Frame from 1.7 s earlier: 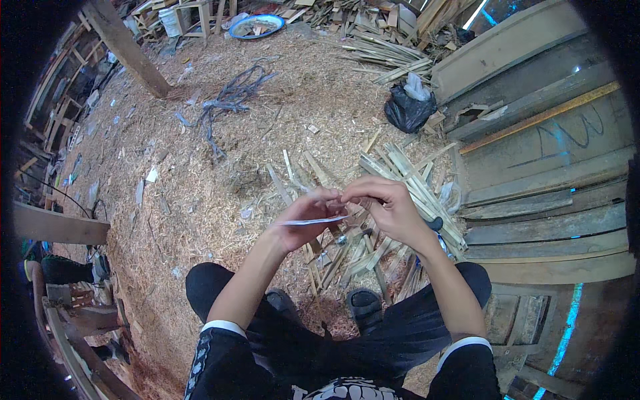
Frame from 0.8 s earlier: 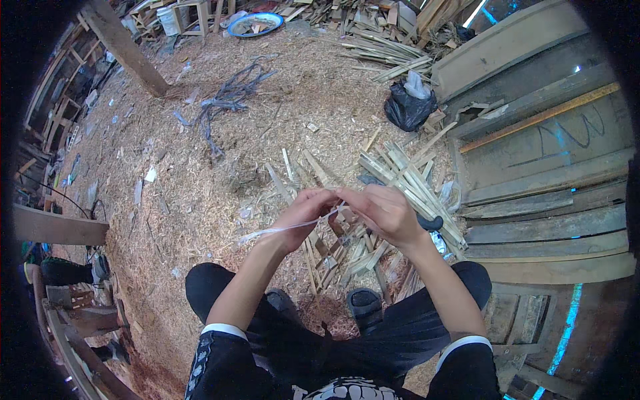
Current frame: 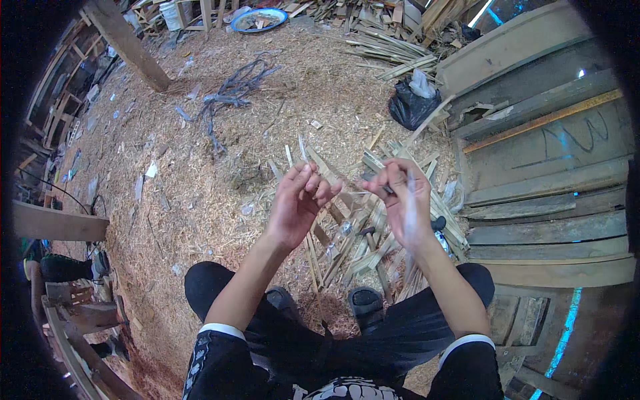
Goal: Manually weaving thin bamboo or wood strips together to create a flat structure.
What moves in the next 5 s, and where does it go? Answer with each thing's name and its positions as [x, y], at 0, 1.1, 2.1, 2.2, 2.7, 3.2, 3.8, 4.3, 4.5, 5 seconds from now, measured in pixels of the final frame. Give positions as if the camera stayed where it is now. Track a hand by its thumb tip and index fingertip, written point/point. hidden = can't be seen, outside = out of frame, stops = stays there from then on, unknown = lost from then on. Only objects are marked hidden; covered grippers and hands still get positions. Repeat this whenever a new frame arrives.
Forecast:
bamboo slat frame with thin cross strip: [330, 203] [349, 227] [309, 204] [312, 198] [289, 167] [273, 163] [283, 153] [294, 160] [304, 162] [311, 158]
white plastic string: [352, 193] [386, 162] [333, 191] [326, 192] [302, 151] [289, 148] [286, 145] [307, 158] [325, 164] [314, 158]
left hand: [307, 165]/[311, 169] [361, 233]/[354, 216] [311, 213]/[311, 202] [311, 207]/[310, 197] [276, 174]/[277, 161] [265, 167]/[267, 154] [269, 160]/[272, 146] [284, 164]/[290, 154] [293, 168]/[300, 158] [296, 168]/[305, 154]
right hand: [391, 165]/[383, 165] [392, 152]/[388, 152] [355, 167]/[358, 153] [346, 192]/[348, 182] [300, 167]/[316, 137] [327, 170]/[348, 155] [304, 177]/[313, 171] [328, 203]/[330, 197] [330, 187]/[332, 177] [324, 162]/[332, 127]

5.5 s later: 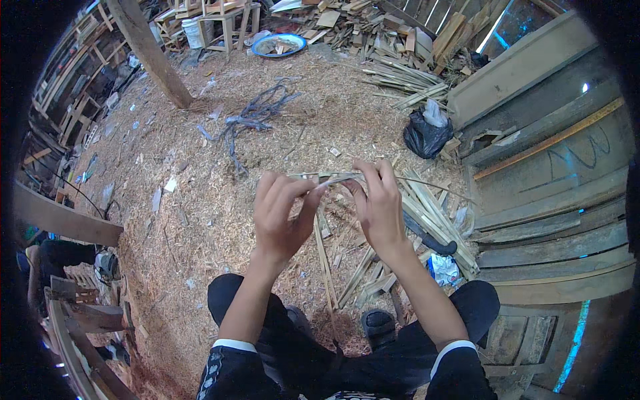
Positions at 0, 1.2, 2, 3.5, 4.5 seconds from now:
bamboo slat frame with thin cross strip: [332, 179] [328, 196] [340, 166] [345, 174] [344, 164]
white plastic string: [330, 180] [317, 196] [350, 174] [357, 193] [358, 186]
left hand: [320, 189]/[315, 188] [316, 204]/[324, 175] [341, 195]/[347, 181] [341, 200]/[344, 197] [350, 202]/[354, 200]
right hand: [353, 185]/[357, 162] [341, 197]/[344, 190] [367, 175]/[369, 166] [380, 184]/[379, 175] [391, 181]/[366, 148]

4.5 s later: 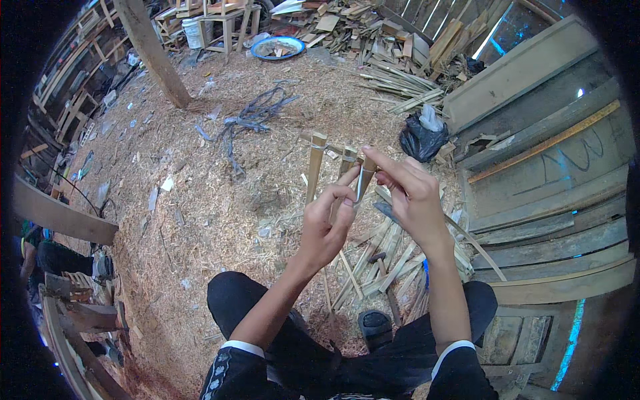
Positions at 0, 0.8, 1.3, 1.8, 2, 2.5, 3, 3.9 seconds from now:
bamboo slat frame with thin cross strip: [346, 163] [356, 160] [365, 164] [375, 162] [370, 165] [366, 167] [366, 175] [359, 190]
white plastic string: [359, 185] [366, 183] [378, 179] [387, 181] [388, 178] [386, 178] [386, 184] [384, 192]
left hand: [351, 201]/[354, 199] [356, 198]/[361, 199] [369, 205]/[368, 203] [375, 207]/[376, 198] [377, 210]/[379, 201] [376, 209]/[381, 200] [368, 183]/[339, 153] [365, 194]/[363, 180]
right hand: [391, 180]/[368, 148] [394, 180]/[378, 153] [399, 176]/[391, 155] [405, 182]/[402, 172] [397, 187]/[398, 181] [388, 191]/[393, 186] [389, 199]/[394, 193] [393, 208]/[397, 201]

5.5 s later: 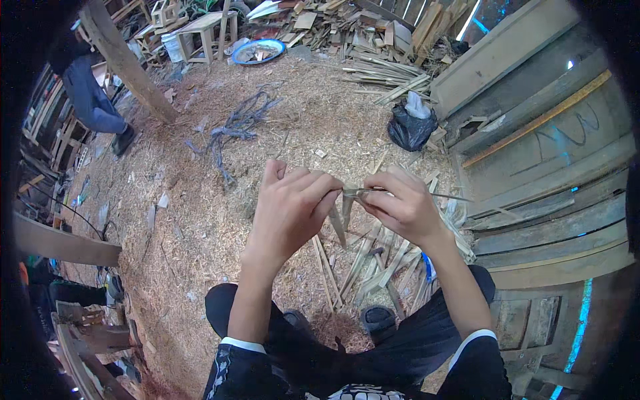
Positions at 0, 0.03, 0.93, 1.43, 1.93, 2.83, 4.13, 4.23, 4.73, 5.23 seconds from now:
bamboo slat frame with thin cross strip: [342, 200] [342, 200] [339, 201] [337, 202] [336, 202] [342, 200] [330, 190] [331, 190] [338, 195] [339, 194]
white plastic string: [352, 194] [352, 194] [348, 197] [346, 198] [346, 196] [350, 193] [331, 185] [334, 185] [345, 189] [349, 184]
left hand: [332, 193]/[334, 189] [332, 193]/[333, 189] [330, 199]/[331, 196] [331, 199]/[334, 195] [331, 197]/[338, 190] [335, 191]/[335, 188] [321, 183]/[318, 178] [322, 184]/[319, 179] [332, 189]/[329, 182] [324, 194]/[343, 179]
right hand: [369, 209]/[370, 200] [369, 209]/[369, 200] [360, 211]/[364, 200] [344, 207]/[343, 183] [345, 202]/[349, 184] [351, 205]/[352, 180] [333, 259]/[322, 248] [335, 248]/[329, 233] [354, 197]/[355, 186] [352, 190]/[348, 187]

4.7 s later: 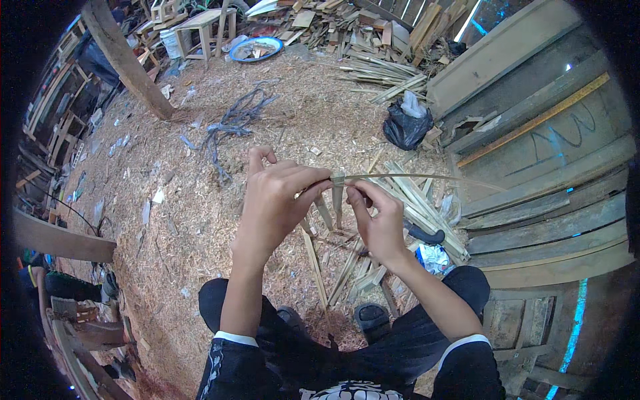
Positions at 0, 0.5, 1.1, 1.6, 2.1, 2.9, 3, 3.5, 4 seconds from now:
bamboo slat frame with thin cross strip: [333, 190] [334, 188] [340, 191] [331, 190] [335, 198] [352, 205] [351, 205] [342, 193] [334, 184]
white plastic string: [340, 184] [344, 180] [355, 177] [343, 180] [352, 188] [364, 196] [364, 196] [345, 174] [330, 203]
left hand: [327, 183]/[324, 176] [319, 189]/[338, 174] [331, 188]/[344, 175] [323, 184]/[330, 175] [323, 197]/[344, 190] [350, 212]/[354, 201] [349, 211]/[353, 201] [347, 188]/[343, 175] [327, 180]/[334, 178]
right hand: [349, 192]/[350, 182] [347, 185]/[343, 183] [356, 177]/[365, 173] [374, 213]/[379, 196] [354, 205]/[345, 188] [356, 187]/[348, 183] [356, 186]/[348, 178] [350, 187]/[348, 168] [354, 230]/[345, 218]

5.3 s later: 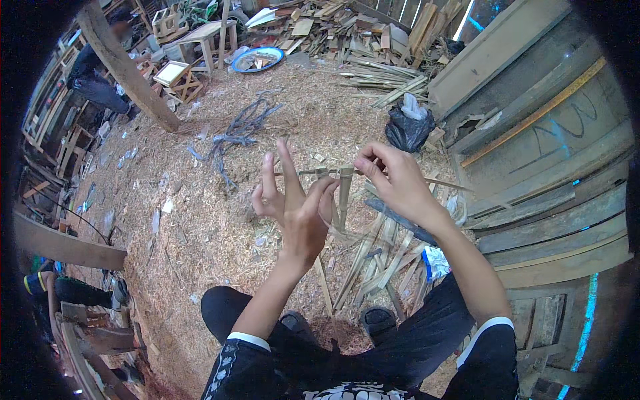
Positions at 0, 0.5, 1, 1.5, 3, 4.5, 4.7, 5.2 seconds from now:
bamboo slat frame with thin cross strip: [338, 183] [347, 178] [348, 170] [340, 169] [329, 170] [349, 174] [347, 178] [345, 183]
white plastic string: [337, 226] [344, 225] [343, 219] [342, 217] [355, 200] [355, 172] stops
left hand: [337, 183]/[331, 187] [345, 184]/[343, 185] [343, 179]/[343, 178] [339, 181]/[339, 173] [352, 195]/[354, 185] [342, 185]/[344, 172] [339, 182]/[343, 162] [326, 184]/[340, 167]
right hand: [357, 164]/[360, 161] [367, 152]/[371, 153] [385, 156]/[389, 151] [366, 184]/[365, 177] [358, 199]/[357, 190] [367, 177]/[366, 173] [362, 179]/[361, 172] [360, 176]/[354, 168]

